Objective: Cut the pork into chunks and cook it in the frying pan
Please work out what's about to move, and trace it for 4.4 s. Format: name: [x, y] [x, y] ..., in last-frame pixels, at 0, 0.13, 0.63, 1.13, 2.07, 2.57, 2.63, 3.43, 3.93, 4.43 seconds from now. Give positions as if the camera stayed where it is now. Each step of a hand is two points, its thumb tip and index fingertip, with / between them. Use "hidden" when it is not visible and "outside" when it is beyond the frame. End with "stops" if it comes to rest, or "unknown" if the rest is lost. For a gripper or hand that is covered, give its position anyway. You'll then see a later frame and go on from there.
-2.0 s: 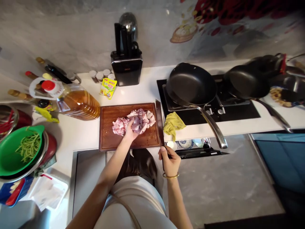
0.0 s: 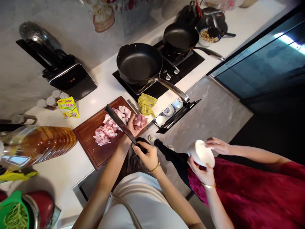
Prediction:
black cleaver: [122, 125] [119, 126] [116, 124] [133, 94] [99, 79] [101, 84] [100, 85] [117, 82] [120, 83] [117, 83]
handful of pork chunks: [140, 122] [138, 120] [148, 119] [148, 116] [147, 112] stops
left hand: [134, 114]/[139, 115] [134, 114]/[138, 116] [154, 120]/[152, 116] [121, 113]/[118, 112] [91, 115]/[67, 109] [87, 116]/[63, 108] [88, 115]/[64, 107] [91, 114]/[65, 107] [87, 111]/[57, 105] [97, 104]/[79, 95]
right hand: [134, 147]/[133, 145] [133, 148]/[132, 145] [133, 145]/[132, 141] [136, 125]/[142, 119] [97, 140]/[108, 127] [98, 130]/[106, 122] [96, 133]/[106, 123] [105, 138]/[117, 130] [99, 152]/[117, 133] [100, 148]/[117, 131]

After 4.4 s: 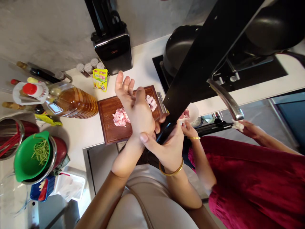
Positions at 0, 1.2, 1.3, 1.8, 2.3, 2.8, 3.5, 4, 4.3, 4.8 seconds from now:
black cleaver: [203, 60] [173, 97] [176, 93] [208, 81] [196, 81] [193, 87] [174, 112] [174, 113] [171, 112] [208, 114]
left hand: [143, 84]/[129, 67] [144, 102]/[133, 82] [152, 110]/[148, 84] [166, 128]/[178, 112] [140, 97]/[137, 84] [132, 102]/[129, 95] [138, 103]/[144, 98] [134, 95]/[135, 92] [132, 91]/[134, 94] [186, 111]/[187, 110]
right hand: [139, 132]/[160, 122] [152, 124]/[159, 125] [156, 124]/[162, 125] [173, 135]/[172, 129] [148, 140]/[162, 135] [158, 122]/[163, 126] [169, 133]/[169, 141] [169, 132]/[171, 141] [167, 131]/[168, 140] [189, 140]/[187, 142]

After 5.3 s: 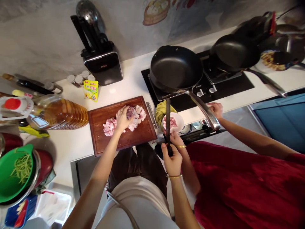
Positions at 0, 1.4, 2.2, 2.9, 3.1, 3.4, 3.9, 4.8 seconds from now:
black cleaver: [168, 123] [153, 125] [152, 126] [153, 126] [153, 125] [154, 126] [152, 126] [152, 124]
left hand: [134, 115]/[131, 107] [137, 108]/[134, 111] [131, 113]/[128, 112] [141, 117]/[140, 115] [143, 118]/[142, 118] [136, 111]/[136, 110] [132, 114]/[133, 109] [162, 123]/[164, 115]
right hand: [163, 145]/[163, 145] [153, 135]/[152, 137] [152, 137]/[151, 138] [154, 137]/[152, 140] [154, 137]/[152, 141] [154, 137]/[152, 141] [152, 137]/[151, 141] [150, 138]/[150, 141]

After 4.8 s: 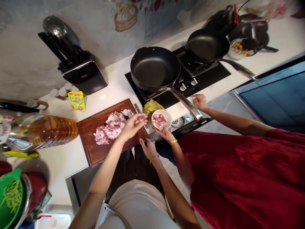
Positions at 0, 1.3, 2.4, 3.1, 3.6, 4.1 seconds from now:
black cleaver: [140, 125] [101, 130] [126, 121] [114, 123] [117, 121] [117, 121]
pile of pork chunks: [112, 127] [112, 127] [112, 127] [109, 126] [104, 126] [104, 126]
left hand: [145, 122]/[147, 114] [102, 146]/[98, 144] [98, 137]/[92, 134] [109, 126]/[109, 125] [92, 126]/[90, 122] [90, 128]/[91, 124]
right hand: [140, 139]/[141, 142] [145, 131]/[145, 130] [133, 129]/[136, 133] [123, 123]/[118, 127] [97, 142]/[101, 139] [96, 136]/[94, 142]

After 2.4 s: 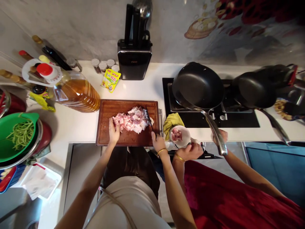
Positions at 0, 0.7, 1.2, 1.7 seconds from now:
left hand: [119, 123]/[113, 117] [133, 119]/[133, 118] [123, 112]/[122, 108] [121, 113]/[124, 110]
right hand: [154, 133]/[153, 138] [159, 125]/[151, 126] [123, 128]/[125, 128] [124, 123]/[119, 127]

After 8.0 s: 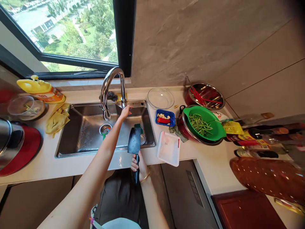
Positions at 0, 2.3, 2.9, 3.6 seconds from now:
black cleaver: [134, 144] [118, 125] [124, 113] [130, 113]
left hand: [129, 105]/[133, 107] [118, 118]/[115, 122] [137, 111]/[128, 118] [138, 114]/[129, 119]
right hand: [139, 149]/[135, 157] [115, 126]/[117, 133] [130, 125]/[129, 136] [130, 126]/[130, 137]

